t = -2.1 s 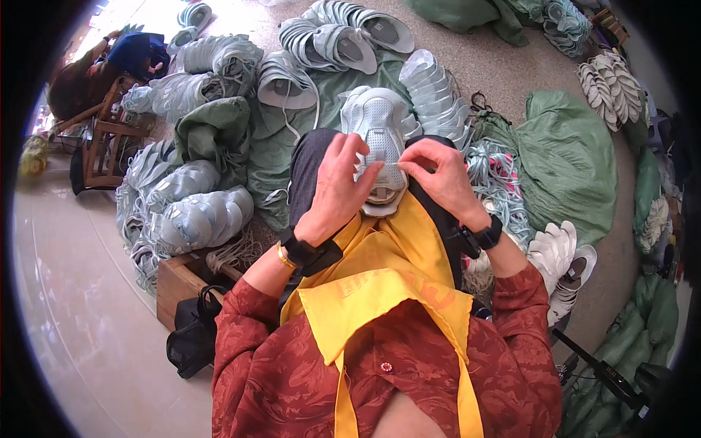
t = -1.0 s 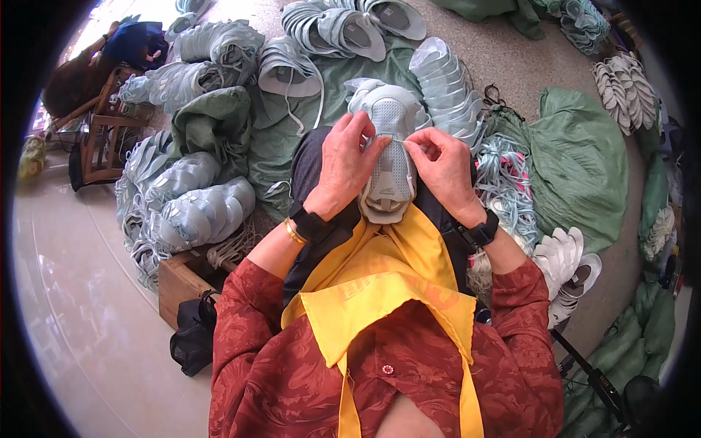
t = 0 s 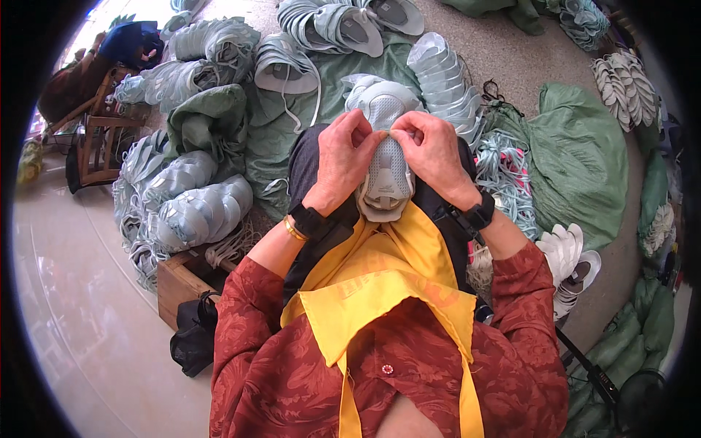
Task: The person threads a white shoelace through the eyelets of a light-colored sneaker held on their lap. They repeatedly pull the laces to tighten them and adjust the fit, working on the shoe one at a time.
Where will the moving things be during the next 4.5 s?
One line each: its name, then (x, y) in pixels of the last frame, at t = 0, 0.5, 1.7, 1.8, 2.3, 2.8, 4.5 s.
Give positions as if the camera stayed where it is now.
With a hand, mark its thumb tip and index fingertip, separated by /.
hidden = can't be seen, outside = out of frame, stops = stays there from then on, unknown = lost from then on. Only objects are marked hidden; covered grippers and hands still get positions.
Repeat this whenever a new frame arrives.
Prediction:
white shoelace: (388, 131) (383, 134) (382, 132) (379, 131) (371, 131) (375, 131) (388, 133)
left hand: (382, 135)/(366, 133) (375, 136)/(366, 132) (369, 130)/(370, 125) (357, 129)/(357, 125) (299, 149)/(295, 144) (307, 144)/(305, 140) (116, 196)/(116, 197)
right hand: (396, 131)/(399, 132) (399, 134)/(400, 132) (395, 131)/(398, 125) (399, 131)/(402, 127) (420, 142)/(417, 134) (423, 144)/(420, 134) (598, 185)/(597, 171)

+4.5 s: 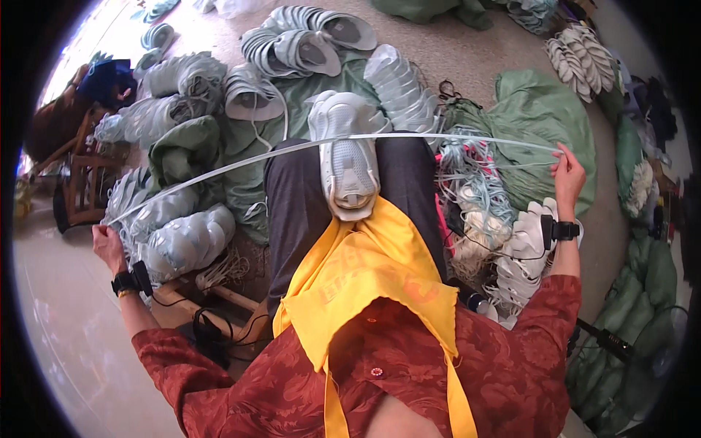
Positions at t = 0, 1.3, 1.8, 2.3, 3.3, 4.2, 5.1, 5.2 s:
left hand: (105, 227)/(105, 228) (112, 188)/(111, 189) (282, 203)/(279, 205) (315, 156)/(311, 155) (326, 137)/(323, 137) (328, 142)/(324, 140) stops
right hand: (563, 155)/(559, 142) (544, 162)/(538, 165) (434, 183)/(425, 178) (382, 134)/(374, 119) (364, 135)/(366, 130) (365, 135)/(366, 130) (364, 142)/(368, 132) (366, 144)/(368, 134)

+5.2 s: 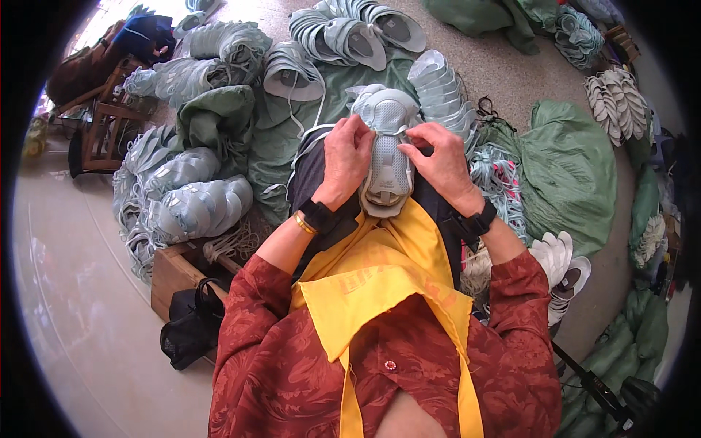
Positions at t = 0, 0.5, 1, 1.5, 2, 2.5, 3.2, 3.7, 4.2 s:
white shoelace: (389, 132) (389, 134) (388, 134) (378, 136) (375, 136) (377, 133) (419, 139) (430, 125) (446, 120)
left hand: (374, 133)/(364, 133) (390, 141)/(368, 135) (389, 144)/(369, 135) (377, 145)/(367, 131) (371, 142)/(368, 131) (367, 140)/(367, 132) (370, 125)/(365, 124) (394, 129)/(391, 120) (426, 128)/(420, 122)
right hand: (407, 144)/(410, 135) (411, 141)/(413, 135) (408, 144)/(404, 137) (395, 154)/(396, 147) (381, 142)/(383, 137) (382, 136)/(385, 133) (550, 148)/(544, 155) (497, 102)/(494, 104) (484, 119)/(484, 95)

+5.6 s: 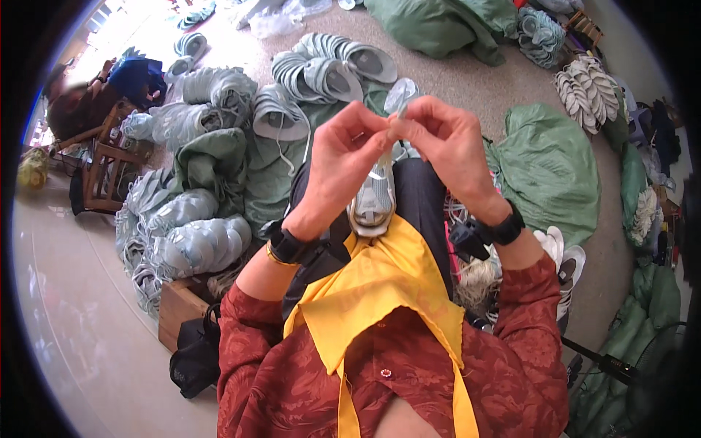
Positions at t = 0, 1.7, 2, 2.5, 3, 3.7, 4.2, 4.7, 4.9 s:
white shoelace: (392, 137) (398, 152) (372, 196) (349, 170) (365, 163) stops
left hand: (393, 134)/(388, 132) (355, 173)/(339, 168) (287, 181)/(276, 186) (234, 208)/(226, 203) (346, 164)/(342, 160) (351, 164)/(349, 160) (351, 167)/(350, 162) (358, 166)/(352, 165) (357, 165)/(353, 166)
right hand: (397, 121)/(397, 120) (653, 113)/(645, 106) (531, 181)/(528, 181) (390, 160)/(388, 148) (390, 162)/(388, 157) (421, 182)/(423, 182) (407, 173)/(405, 165) (382, 164)/(383, 159) (381, 162)/(386, 160)

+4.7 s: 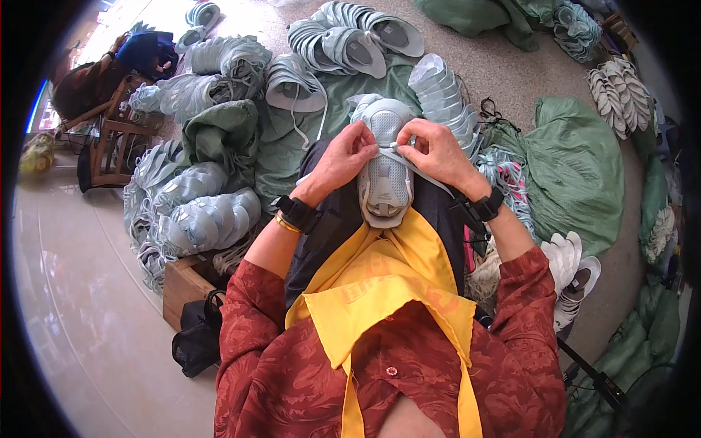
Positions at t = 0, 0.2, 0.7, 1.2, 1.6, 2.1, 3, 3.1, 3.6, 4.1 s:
left hand: (377, 147)/(371, 146) (376, 147)/(371, 147) (377, 144)/(371, 148) (375, 149)/(370, 145) (377, 153)/(362, 141) (375, 154)/(361, 147) (351, 163)/(343, 160) (351, 164)/(343, 162) (356, 170)/(347, 168) (361, 168)/(351, 166)
right hand: (403, 149)/(405, 143) (403, 146)/(408, 144) (402, 145)/(407, 148) (409, 147)/(413, 149) (411, 172)/(419, 173) (438, 178)/(445, 181) (416, 172)/(424, 167) (426, 167)/(434, 162) (408, 165)/(416, 161) (393, 149)/(397, 146)

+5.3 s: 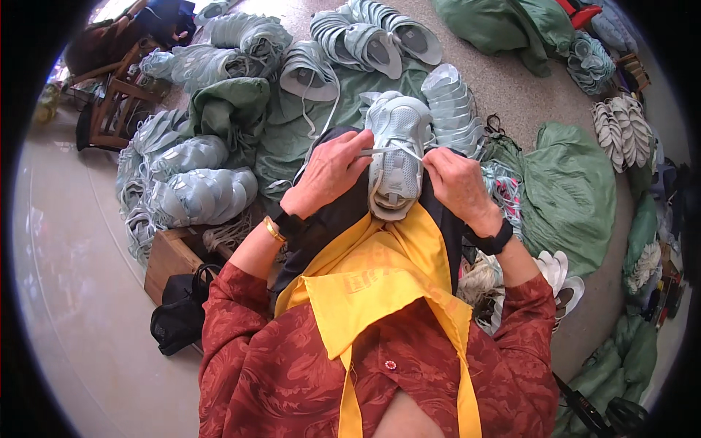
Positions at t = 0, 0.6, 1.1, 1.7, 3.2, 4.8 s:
left hand: (370, 158)/(366, 152) (302, 152)/(298, 148) (204, 144)/(198, 144) (138, 154)/(137, 158) (320, 189)/(314, 195) (372, 143)/(369, 143)
right hand: (431, 164)/(432, 162) (485, 195)/(486, 192) (543, 225)/(541, 221) (552, 239)/(550, 235) (470, 210)/(465, 209) (419, 150)/(421, 148)

